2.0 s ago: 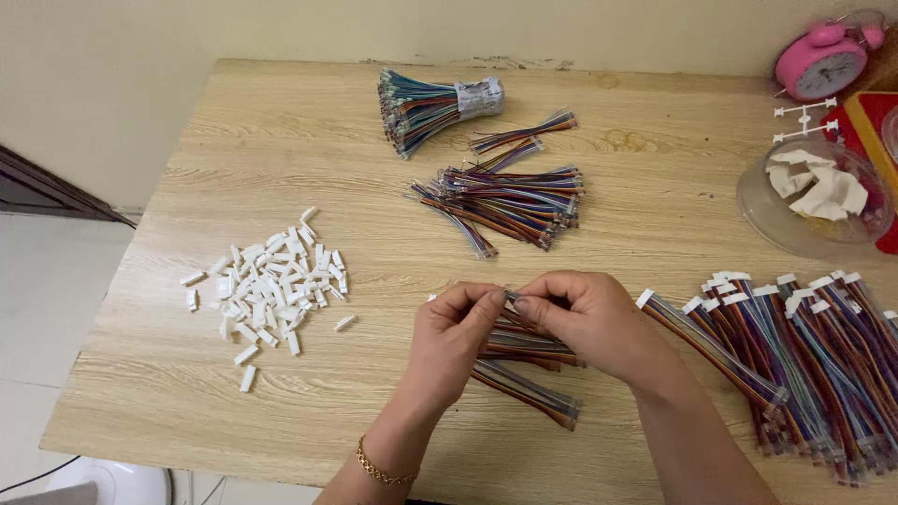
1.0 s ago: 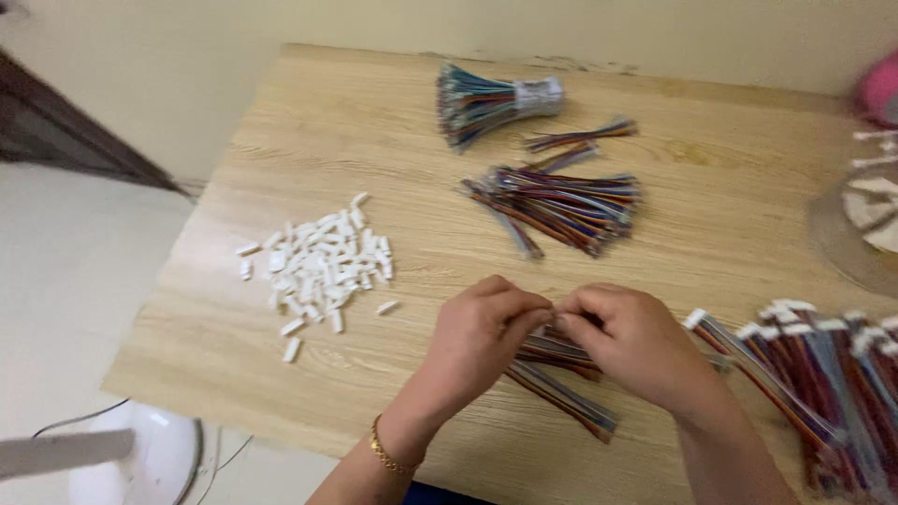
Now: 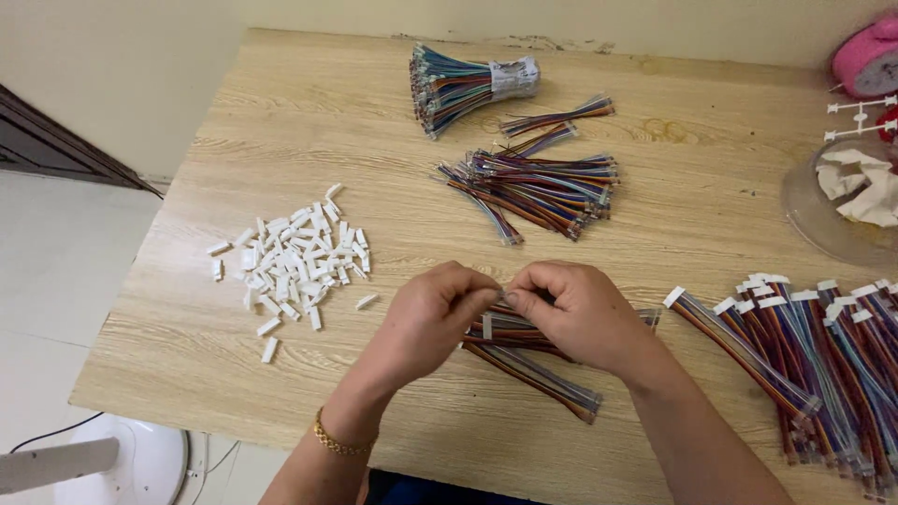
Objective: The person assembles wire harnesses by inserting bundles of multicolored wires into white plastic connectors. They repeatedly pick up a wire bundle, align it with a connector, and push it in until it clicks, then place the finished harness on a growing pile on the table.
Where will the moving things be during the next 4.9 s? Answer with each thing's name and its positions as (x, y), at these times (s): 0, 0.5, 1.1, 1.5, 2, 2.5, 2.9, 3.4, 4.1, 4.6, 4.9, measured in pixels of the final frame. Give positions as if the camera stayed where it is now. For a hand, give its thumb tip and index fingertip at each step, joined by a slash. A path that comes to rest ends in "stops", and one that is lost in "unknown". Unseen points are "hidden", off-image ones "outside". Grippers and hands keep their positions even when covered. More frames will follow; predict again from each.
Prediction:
multicolored wire bundle: (511, 293) (525, 278) (517, 291) (515, 301) (513, 294) (511, 296) (513, 298) (514, 297) (518, 296) stops
white plastic connector: (487, 325) (497, 299) (497, 290) (497, 294) (495, 290) (495, 291) (498, 291) (499, 288) (504, 288) stops
left hand: (491, 296)/(493, 290) (492, 302)/(499, 315) (490, 289)/(500, 294) (485, 288)/(498, 293) (485, 286)/(496, 290) (482, 284)/(494, 296) (484, 290)/(497, 294) (491, 293)/(504, 287) (500, 295)/(513, 292) stops
right hand: (509, 298)/(514, 300) (530, 281)/(531, 291) (523, 293)/(528, 306) (523, 298)/(529, 308) (523, 291)/(534, 294) (518, 293)/(533, 297) (523, 295)/(534, 298) (522, 299)/(536, 304) (527, 300)/(541, 302) stops

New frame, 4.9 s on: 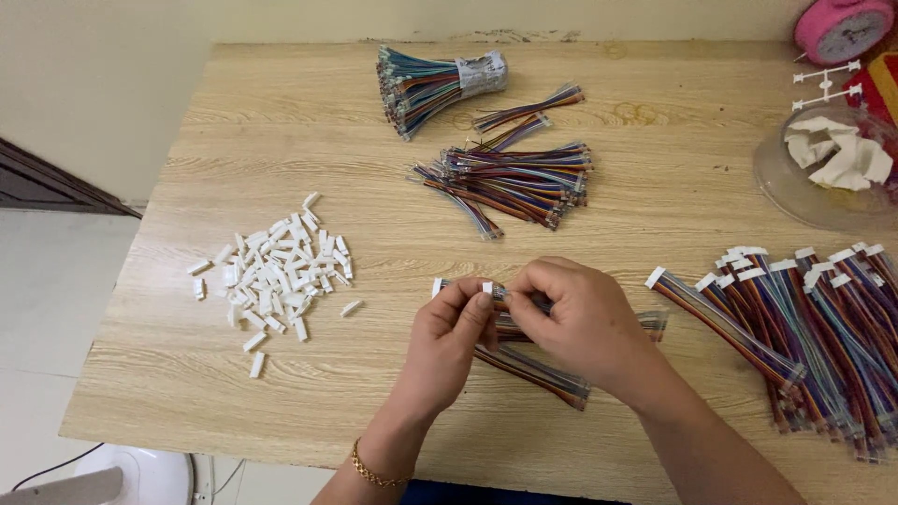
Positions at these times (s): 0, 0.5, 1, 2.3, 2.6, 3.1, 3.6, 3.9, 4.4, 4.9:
multicolored wire bundle: (501, 296) (509, 299) (502, 299) (480, 314) (477, 308) (505, 330) hidden hidden hidden hidden
white plastic connector: (487, 289) (495, 295) (488, 295) (469, 308) (464, 301) (477, 316) hidden hidden hidden hidden
small bunch of wire harnesses with white connectors: (516, 349) (516, 349) (516, 349) (516, 349) (516, 349) (528, 336) (832, 306) hidden hidden hidden
left hand: (487, 296)/(499, 294) (494, 303)/(506, 300) (483, 299)/(493, 290) (468, 310)/(477, 307) (460, 305)/(469, 302) (439, 314)/(438, 291) (447, 338)/(445, 312) (468, 335)/(465, 305) (457, 338)/(458, 314) (476, 327)/(477, 302)
right hand: (511, 301)/(519, 299) (515, 305)/(528, 304) (505, 302)/(512, 297) (479, 317)/(493, 316) (472, 312)/(482, 305) (527, 356)/(518, 324) (772, 305)/(809, 283) (733, 268)/(784, 220) (570, 112)/(566, 86) (571, 138)/(579, 120)

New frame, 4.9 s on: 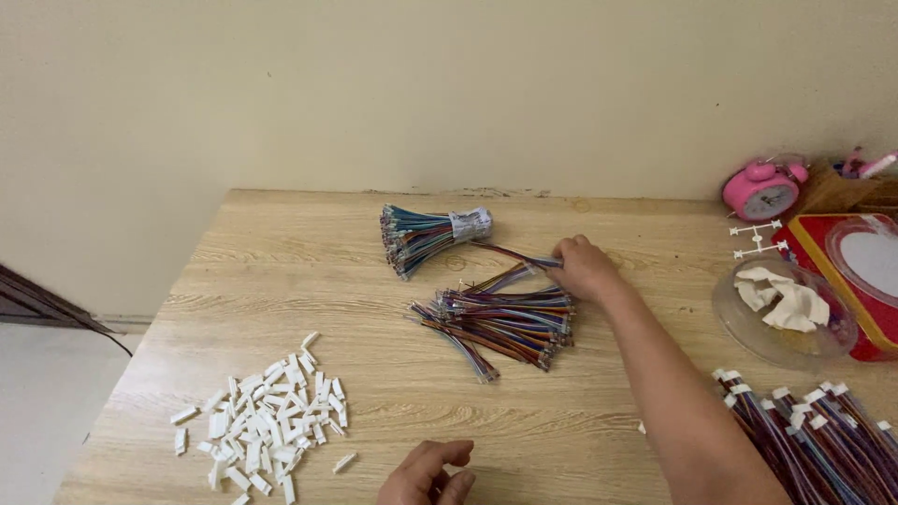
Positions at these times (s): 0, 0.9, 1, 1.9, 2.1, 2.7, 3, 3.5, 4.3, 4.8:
multicolored wire bundle: (522, 257) (493, 415) (489, 421) (484, 424) (484, 425) (526, 427) (528, 426) (530, 446) (539, 450) (556, 463)
left hand: (468, 476)/(468, 444) (533, 426)/(541, 432) (529, 428)/(538, 432) (510, 427)/(518, 432) (509, 428)/(519, 434) (450, 397)/(459, 403) (440, 401)/(450, 397) (492, 428)/(499, 432) (476, 431)/(503, 435) (492, 440)/(505, 446)
right hand: (553, 274)/(558, 256) (563, 436)/(559, 418) (563, 430)/(555, 425) (557, 429)/(548, 434) (556, 431)/(548, 434) (594, 423)/(586, 429) (593, 418)/(588, 428) (520, 439)/(513, 416) (523, 443)/(523, 454) (525, 452)/(525, 462)

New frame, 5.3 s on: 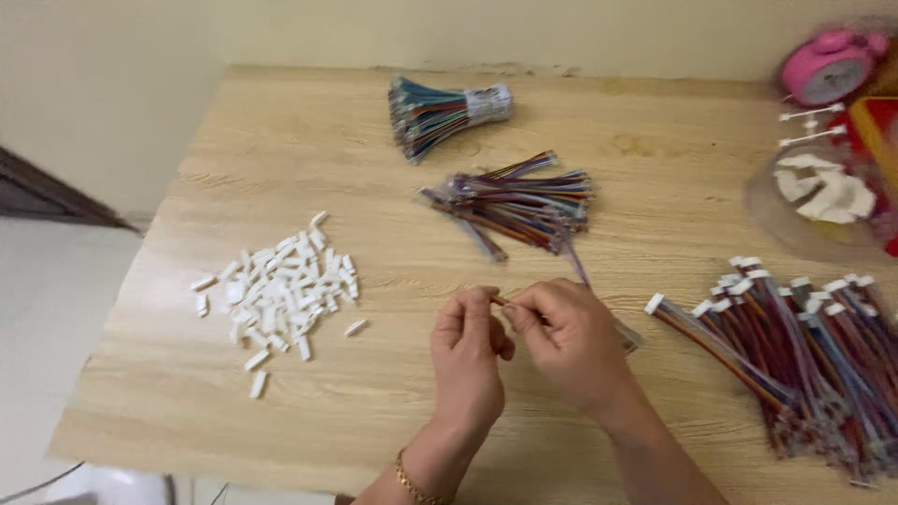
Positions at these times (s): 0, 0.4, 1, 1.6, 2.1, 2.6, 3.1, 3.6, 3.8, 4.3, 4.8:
multicolored wire bundle: (561, 306) (553, 303) (560, 310) (555, 312) (534, 302) (525, 313) (534, 319) (544, 313) (545, 314) (547, 314) (550, 321)
white plastic connector: (355, 327) (355, 327) (355, 327) (355, 327) (355, 327) (405, 333) (460, 339) hidden hidden hidden (472, 320)
left hand: (479, 293)/(500, 299) (481, 306)/(487, 299) (480, 305)/(488, 303) (472, 308)/(487, 311) (462, 312)/(469, 315) (357, 335)/(351, 330) (453, 336)/(462, 323) (474, 336)/(478, 305) (478, 338)/(480, 301) (466, 333)/(470, 299) (462, 324)/(472, 297)
right hand: (511, 308)/(517, 313) (508, 310)/(512, 319) (507, 310)/(517, 314) (510, 322)/(513, 323) (493, 320)/(490, 323) (488, 328)/(485, 334) (497, 329)/(496, 339) (505, 319)/(499, 323) (503, 319)/(496, 322) (506, 320)/(504, 328) (506, 330)/(508, 333)

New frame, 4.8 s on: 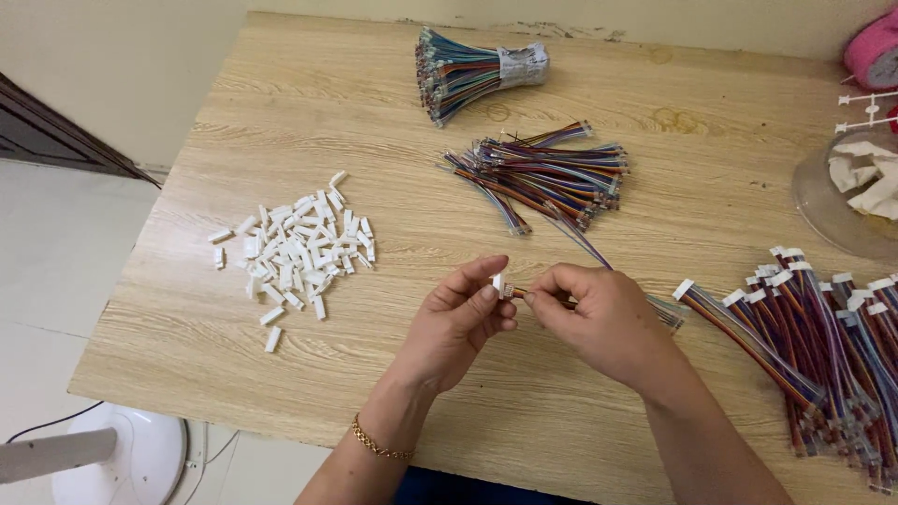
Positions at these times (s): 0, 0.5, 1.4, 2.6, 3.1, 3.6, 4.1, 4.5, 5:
multicolored wire bundle: (582, 292) (584, 296) (588, 298) (596, 303) stops
left hand: (489, 288)/(501, 262) (491, 290)/(502, 262) (494, 294)/(503, 268) (504, 303)/(511, 273) stops

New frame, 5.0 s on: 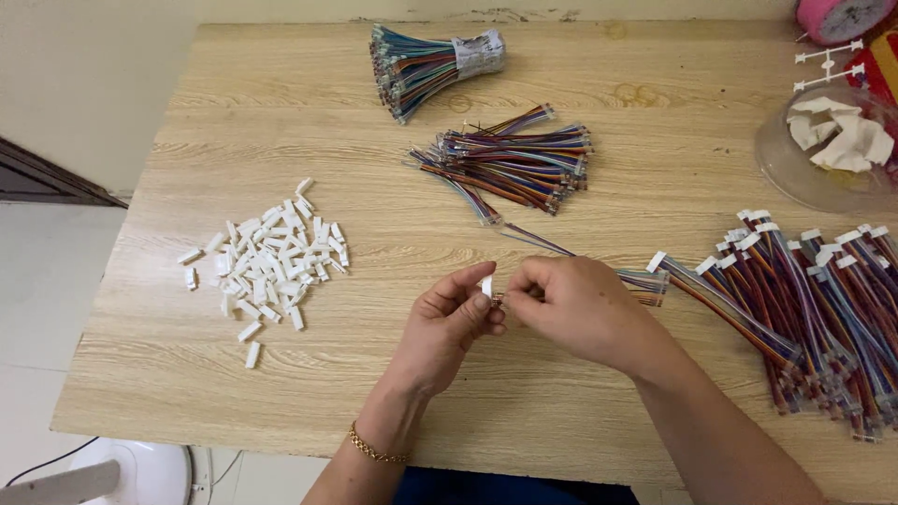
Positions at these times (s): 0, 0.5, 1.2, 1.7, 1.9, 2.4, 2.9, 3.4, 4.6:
multicolored wire bundle: (572, 286) (576, 290) (552, 294) (553, 293) (550, 292) (549, 293) (548, 290) (550, 287) (561, 290)

